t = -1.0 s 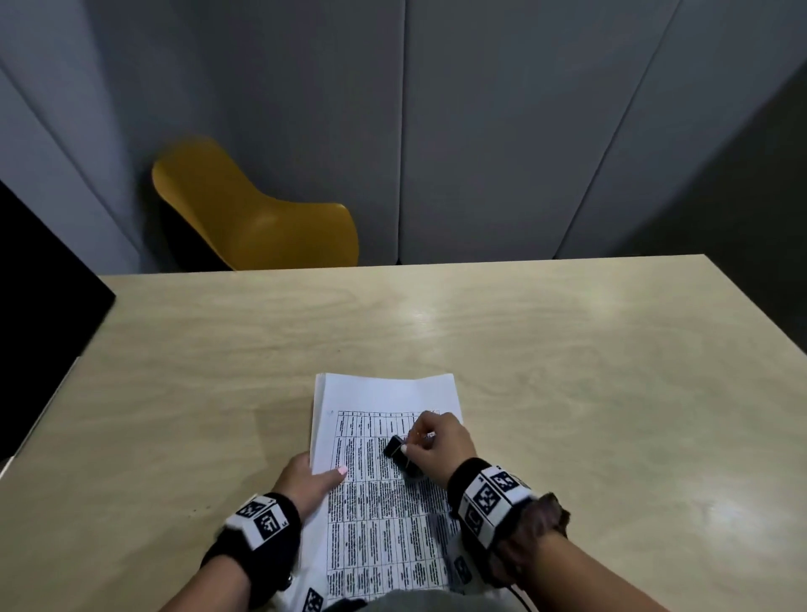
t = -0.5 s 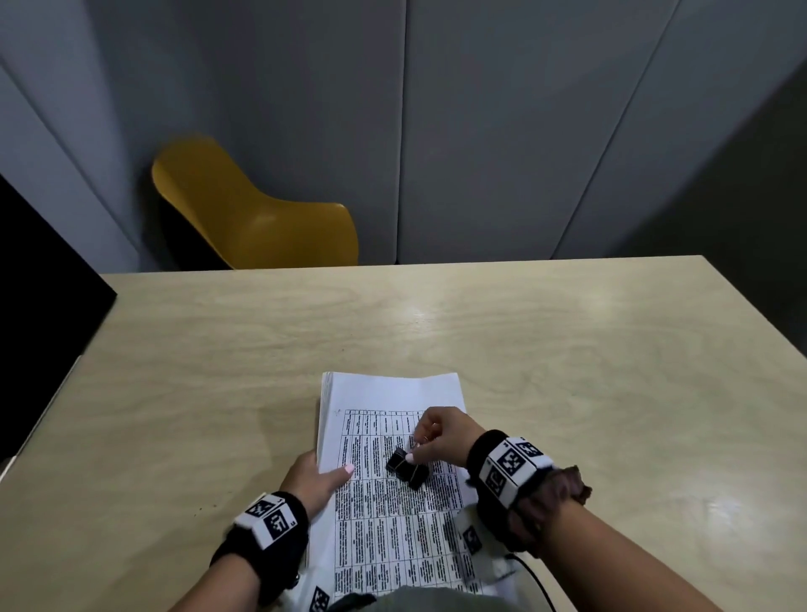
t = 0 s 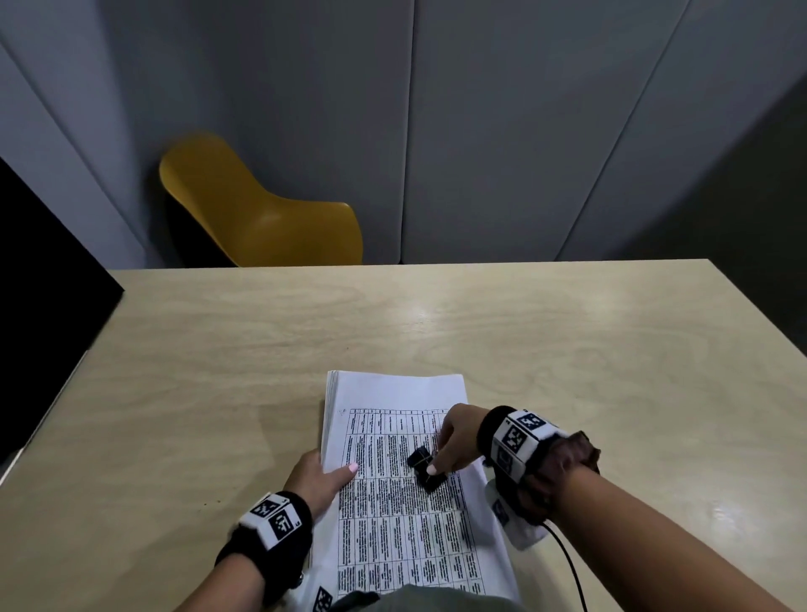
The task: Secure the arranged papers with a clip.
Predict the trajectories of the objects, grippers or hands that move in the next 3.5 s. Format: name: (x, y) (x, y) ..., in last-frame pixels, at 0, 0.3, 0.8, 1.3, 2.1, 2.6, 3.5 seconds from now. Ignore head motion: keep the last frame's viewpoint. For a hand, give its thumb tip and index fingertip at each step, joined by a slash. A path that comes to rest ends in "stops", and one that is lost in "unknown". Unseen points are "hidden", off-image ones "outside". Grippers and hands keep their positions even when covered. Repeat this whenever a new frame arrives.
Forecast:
stack of printed papers: (405, 486) (406, 485) (414, 479) (415, 479) (418, 479) (415, 478) (391, 437)
black binder clip: (425, 468) (428, 455) (435, 363) (430, 373) (434, 372) (425, 368) (379, 349)
left hand: (355, 463)/(338, 455) (355, 463)/(340, 454) (370, 448)/(362, 435) (375, 446)/(371, 439) (382, 445)/(368, 432) (379, 449)/(357, 433) (335, 425)/(305, 398)
right hand: (428, 469)/(443, 460) (427, 441)/(437, 428) (445, 353)/(435, 337) (432, 402)/(409, 339) (415, 411)/(424, 383) (423, 363)/(425, 345) (463, 439)/(468, 416)

